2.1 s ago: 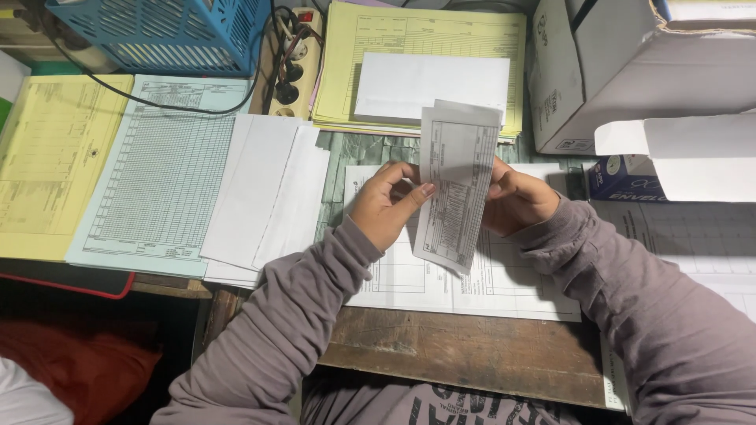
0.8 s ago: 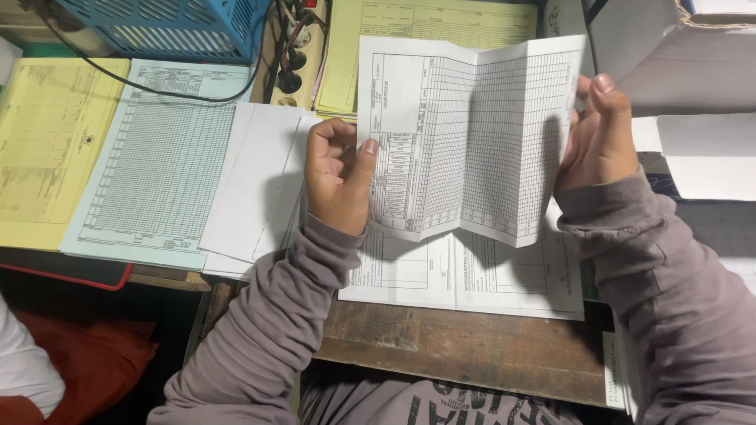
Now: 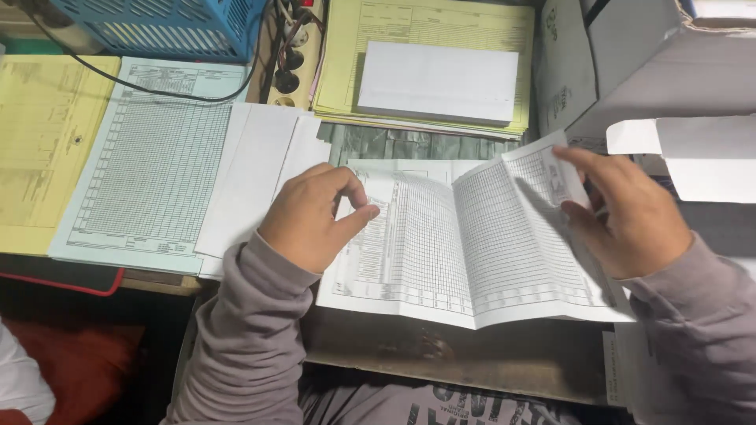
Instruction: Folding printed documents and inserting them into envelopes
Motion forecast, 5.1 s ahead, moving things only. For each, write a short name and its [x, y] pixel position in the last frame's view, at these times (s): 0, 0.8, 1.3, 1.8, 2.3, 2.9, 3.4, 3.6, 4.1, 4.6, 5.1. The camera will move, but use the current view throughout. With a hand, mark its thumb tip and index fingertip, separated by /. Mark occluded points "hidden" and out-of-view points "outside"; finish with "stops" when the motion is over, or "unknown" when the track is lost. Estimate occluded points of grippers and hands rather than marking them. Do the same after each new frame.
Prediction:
white grid-printed form: [463, 246] [466, 228] [462, 232] [470, 234] [478, 248] stops
left hand: [374, 207]/[357, 208] [367, 221]/[342, 217] [462, 298]/[475, 232] [459, 300]/[479, 229] [462, 297]/[474, 230] [448, 243]/[396, 166] [442, 213]/[395, 156] [443, 213]/[400, 156] [479, 271]/[466, 186] [465, 287]/[447, 187] [417, 295]/[416, 184]
right hand: [570, 207]/[564, 153] [551, 226]/[533, 204] [546, 233]/[532, 207] [559, 228]/[546, 200] [464, 258]/[464, 191] [483, 239]/[518, 174] [485, 232]/[521, 173] [486, 231]/[521, 172] [480, 233]/[507, 170] [477, 257]/[500, 183] [514, 289]/[501, 185]

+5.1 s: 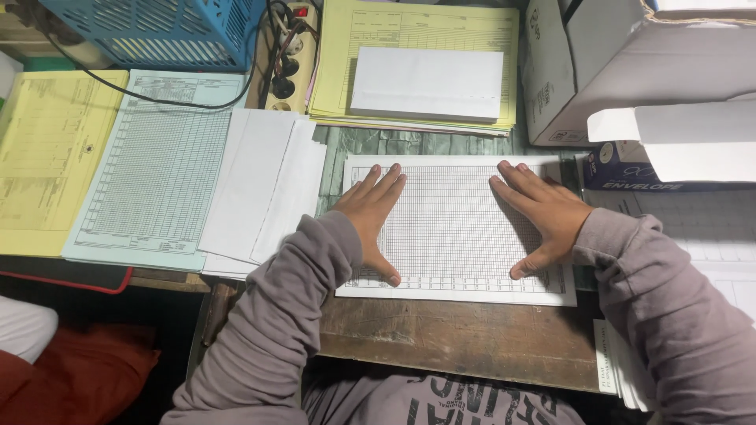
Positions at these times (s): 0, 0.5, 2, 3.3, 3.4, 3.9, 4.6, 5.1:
white envelope: [426, 83] [426, 83] [426, 83] [424, 88] [424, 95] [418, 133] [430, 145] [436, 143]
left hand: [408, 285]/[405, 179] [401, 238]/[405, 176] [458, 286]/[435, 184] [456, 231]/[438, 165] [448, 210]/[429, 150] [399, 166]/[378, 141] [398, 162]/[367, 132] [399, 161]/[398, 142]
right hand: [504, 279]/[489, 179] [504, 233]/[491, 183] [457, 257]/[473, 180] [488, 139]/[477, 95] [485, 145]/[474, 104] [407, 244]/[405, 220] [465, 155]/[459, 139] [465, 156]/[463, 139]

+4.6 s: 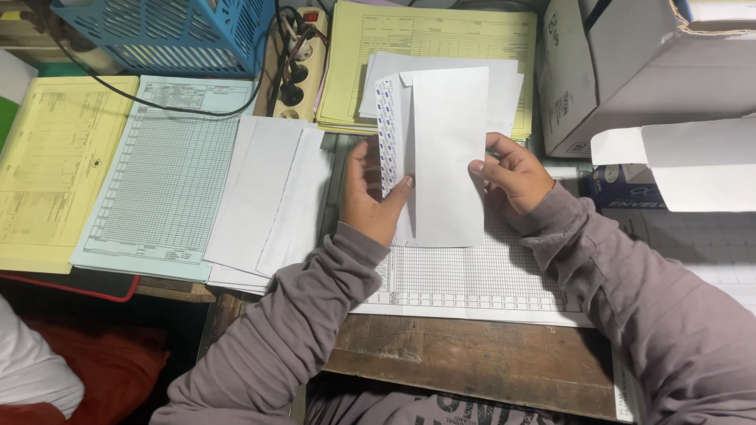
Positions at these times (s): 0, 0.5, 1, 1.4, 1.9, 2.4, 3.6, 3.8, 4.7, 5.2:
white envelope: [442, 157] [448, 156] [454, 165] [460, 150] [519, 137] [445, 170] [432, 151] [444, 182] [256, 115] [256, 176]
white form with printed boxes: hidden hidden [408, 160] [401, 146] [387, 158] [398, 214] hidden hidden [437, 200] [436, 197]
left hand: [408, 176]/[376, 144] [409, 177]/[409, 156] [421, 186]/[399, 169] [397, 163]/[386, 167] [377, 170]/[386, 153] [422, 182]/[413, 190] [391, 185]/[374, 133] [375, 182]/[400, 140] [249, 173]/[262, 169] [300, 206]/[292, 192]
right hand: [478, 167]/[472, 151] [478, 169]/[476, 151] [456, 185]/[455, 172] [480, 158]/[475, 152] [532, 145]/[520, 140] [482, 173]/[472, 177] [479, 156]/[475, 153] [484, 156]/[476, 154] [477, 152]/[450, 158] [464, 174]/[452, 161]

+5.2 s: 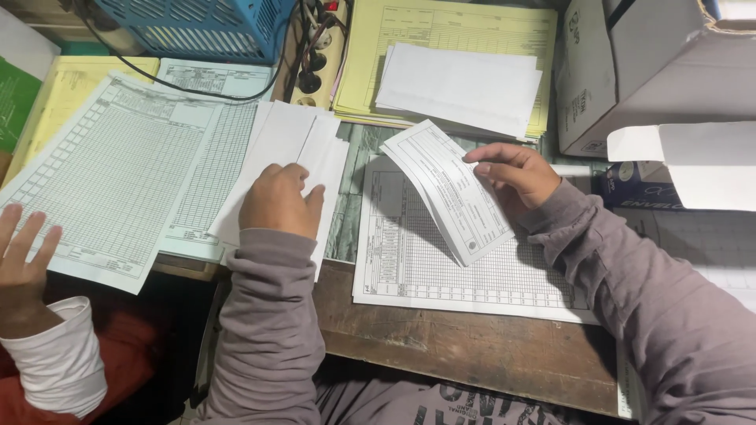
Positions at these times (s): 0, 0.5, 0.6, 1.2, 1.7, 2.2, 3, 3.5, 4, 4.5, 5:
white envelope: [272, 163] [261, 177] stops
white form with printed boxes: [450, 191] [459, 144] [457, 152] [439, 170] [448, 184] [443, 144] [457, 189] [452, 145] [461, 224] [472, 233] [478, 237]
left hand: [315, 193]/[307, 179] [427, 173]/[424, 151] [425, 173]/[422, 157] [441, 188]/[439, 155] [444, 205]/[440, 177] [400, 158]/[383, 153] [444, 215]/[414, 159] [390, 177]/[319, 123] [408, 222]/[368, 128] [399, 236]/[389, 202] [426, 273]/[447, 227]
right hand: [479, 170]/[468, 156] [496, 150]/[507, 131] [494, 147]/[501, 128] [469, 177]/[463, 159] [464, 219]/[458, 127] [487, 155]/[497, 137] [479, 184]/[482, 167] [631, 135]/[637, 170] [570, 225]/[543, 186] [554, 233]/[551, 208] [540, 224]/[547, 207]

